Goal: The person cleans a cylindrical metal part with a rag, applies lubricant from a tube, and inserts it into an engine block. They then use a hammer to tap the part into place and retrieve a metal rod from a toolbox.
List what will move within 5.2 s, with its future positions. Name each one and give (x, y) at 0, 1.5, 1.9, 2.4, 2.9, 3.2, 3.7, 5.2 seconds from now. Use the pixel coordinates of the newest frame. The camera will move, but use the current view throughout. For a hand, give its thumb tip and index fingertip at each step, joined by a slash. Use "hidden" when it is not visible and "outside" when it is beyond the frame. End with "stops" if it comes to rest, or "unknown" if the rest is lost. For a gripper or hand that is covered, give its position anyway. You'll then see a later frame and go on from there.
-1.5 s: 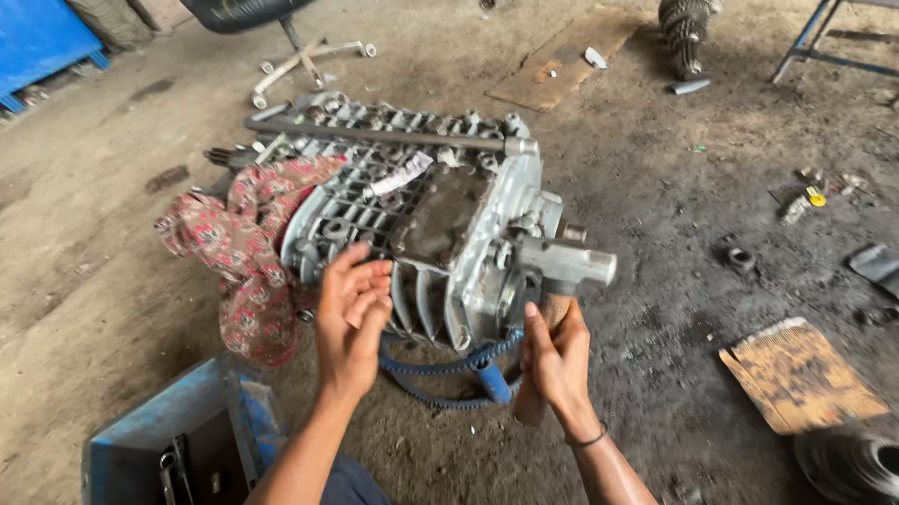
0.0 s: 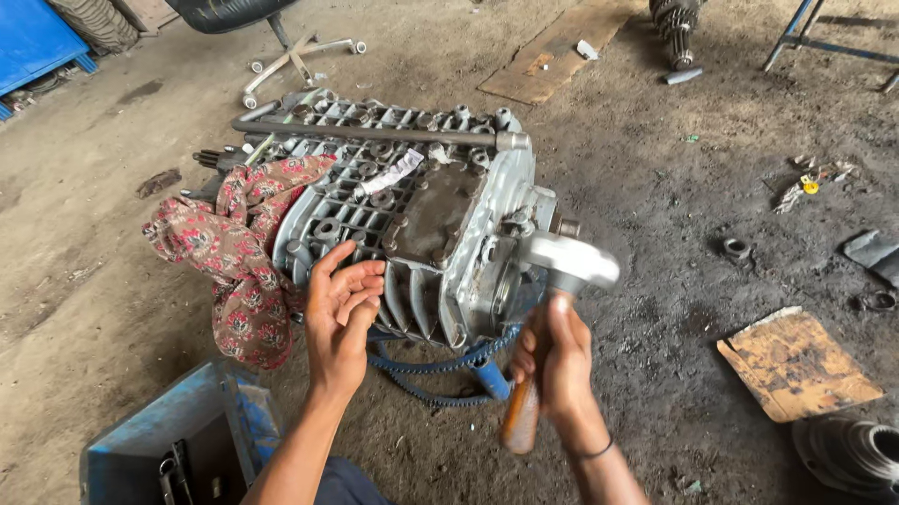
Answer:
hammer with wooden handle: (545, 325) (580, 330) (545, 327) (572, 321) (530, 316) (581, 317) (538, 321) (533, 322)
right hand: (560, 295)/(534, 318) (597, 313)/(558, 322) (558, 303)/(531, 327) (591, 300)/(555, 313) (540, 295)/(525, 321) (602, 305)/(563, 314) (549, 295)/(534, 320) (537, 293)/(519, 320)

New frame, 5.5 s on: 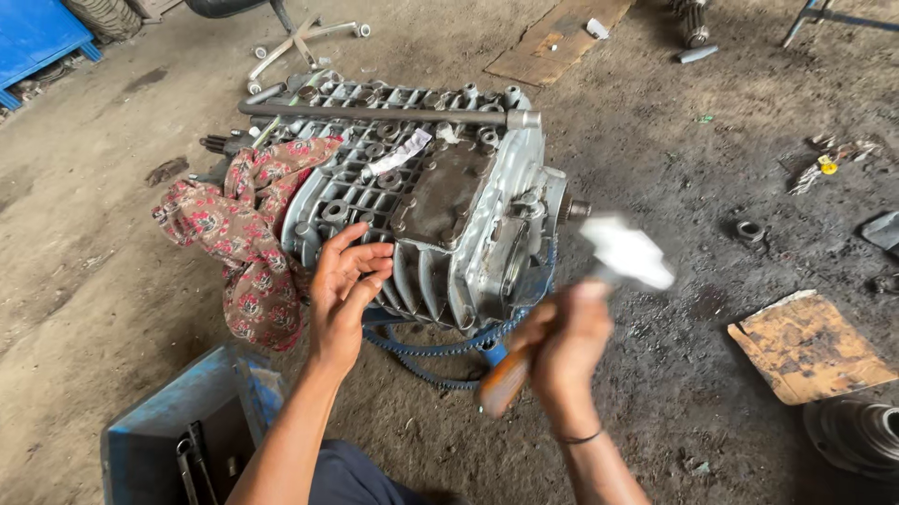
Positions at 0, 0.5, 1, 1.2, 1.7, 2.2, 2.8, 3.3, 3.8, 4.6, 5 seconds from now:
hammer with wooden handle: (580, 309) (533, 309) (536, 307) (578, 306) (591, 307) (601, 297) (438, 215) (315, 186) (332, 188) stops
small white tube cap: hidden hidden hidden hidden hidden hidden hidden hidden hidden (248, 89) (299, 250)
left hand: (376, 276)/(365, 226) (376, 275)/(362, 223) (377, 276)/(364, 225) (376, 278)/(364, 224) (372, 279)/(363, 224) (403, 295)/(407, 320) (432, 305)/(440, 312) (313, 209)/(327, 207) (219, 104)/(225, 114) (249, 88)/(247, 79) (281, 262)/(289, 238)
right hand: (599, 282)/(561, 309) (542, 279)/(524, 308) (539, 277)/(525, 307) (596, 280)/(565, 306) (617, 282)/(579, 303) (610, 291)/(579, 290) (565, 315)/(548, 303) (573, 305)/(561, 301) (563, 295)/(553, 293) (570, 306)/(564, 305) (401, 169)/(374, 153)

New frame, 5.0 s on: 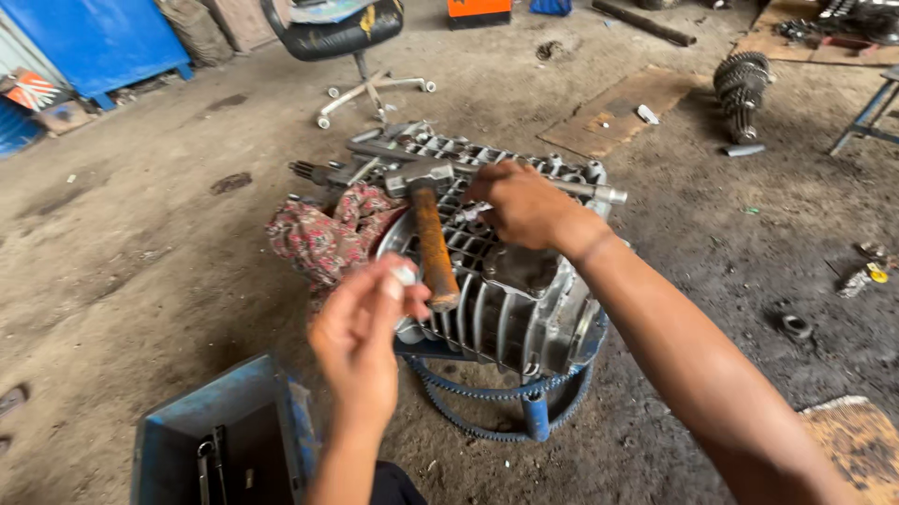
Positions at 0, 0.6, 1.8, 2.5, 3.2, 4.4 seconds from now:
white squeeze tube: (475, 212) (530, 319) (566, 353) (574, 360) (571, 363) (542, 333)
small white tube cap: (403, 276) (448, 287) (530, 328) (542, 338) (542, 343) (498, 288)
left hand: (388, 285)/(396, 264) (434, 294)/(440, 274) (518, 339)/(519, 324) (530, 345)/(530, 292) (527, 345)/(538, 332) (490, 302)/(502, 284)
right hand: (483, 217)/(461, 200) (515, 339)/(526, 296) (545, 365)/(559, 323) (551, 374)/(555, 342) (551, 378)/(556, 345) (606, 337)/(572, 323)

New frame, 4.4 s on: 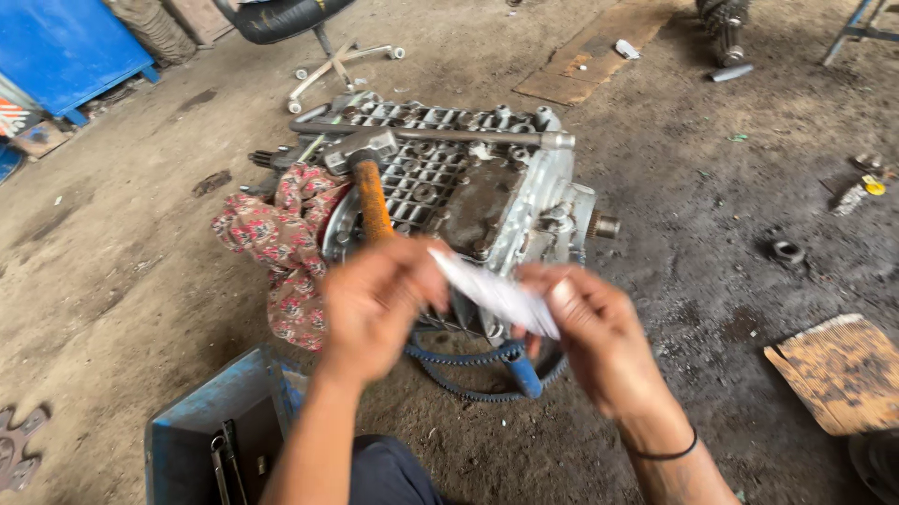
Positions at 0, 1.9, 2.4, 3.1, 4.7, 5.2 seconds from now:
white squeeze tube: (499, 295) hidden hidden (425, 166) stops
red floral rag: (288, 245) hidden hidden (313, 201) hidden hidden
long L-shaped metal socket wrench: (433, 133) (433, 133) (433, 133) (433, 133) (688, 69) outside
left hand: (428, 272)/(441, 251) (390, 363)/(410, 333) (358, 446)/(369, 432) (300, 369)/(276, 334) unknown

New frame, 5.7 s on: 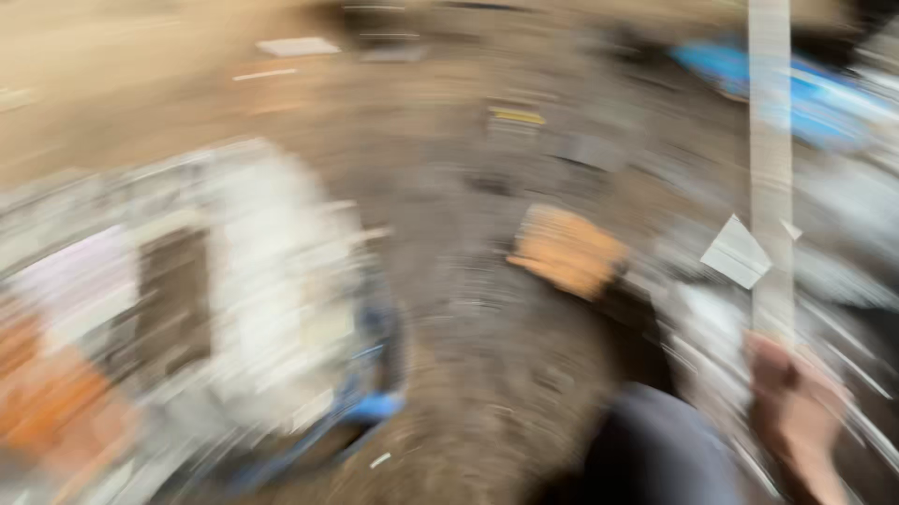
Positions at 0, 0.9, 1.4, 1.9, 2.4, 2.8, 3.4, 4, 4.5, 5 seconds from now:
long L-shaped metal socket wrench: (770, 168) (80, 237) (95, 247) (95, 247) (95, 247) (95, 247) (95, 247) hidden hidden hidden
right hand: (740, 336)/(749, 329) (282, 197)/(277, 156) (466, 342)/(460, 323) (526, 395)/(511, 389) outside/(861, 339) unknown

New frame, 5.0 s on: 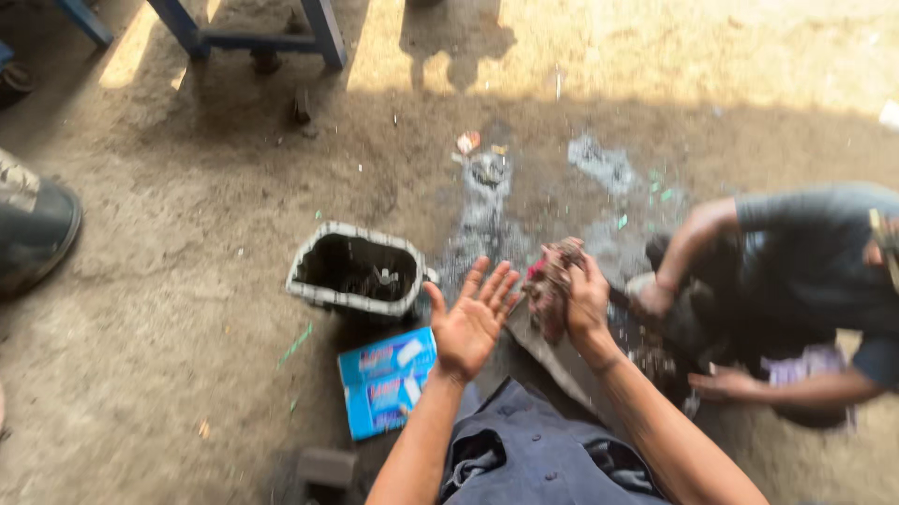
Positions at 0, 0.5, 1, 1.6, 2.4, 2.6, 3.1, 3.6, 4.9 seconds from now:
red floral rag: (552, 288) (527, 153) outside outside outside outside outside outside outside
left hand: (427, 282)/(489, 256) (516, 129)/(530, 126) outside outside outside outside outside outside outside
right hand: (571, 258)/(560, 247) (533, 125)/(533, 118) outside outside outside outside outside outside outside

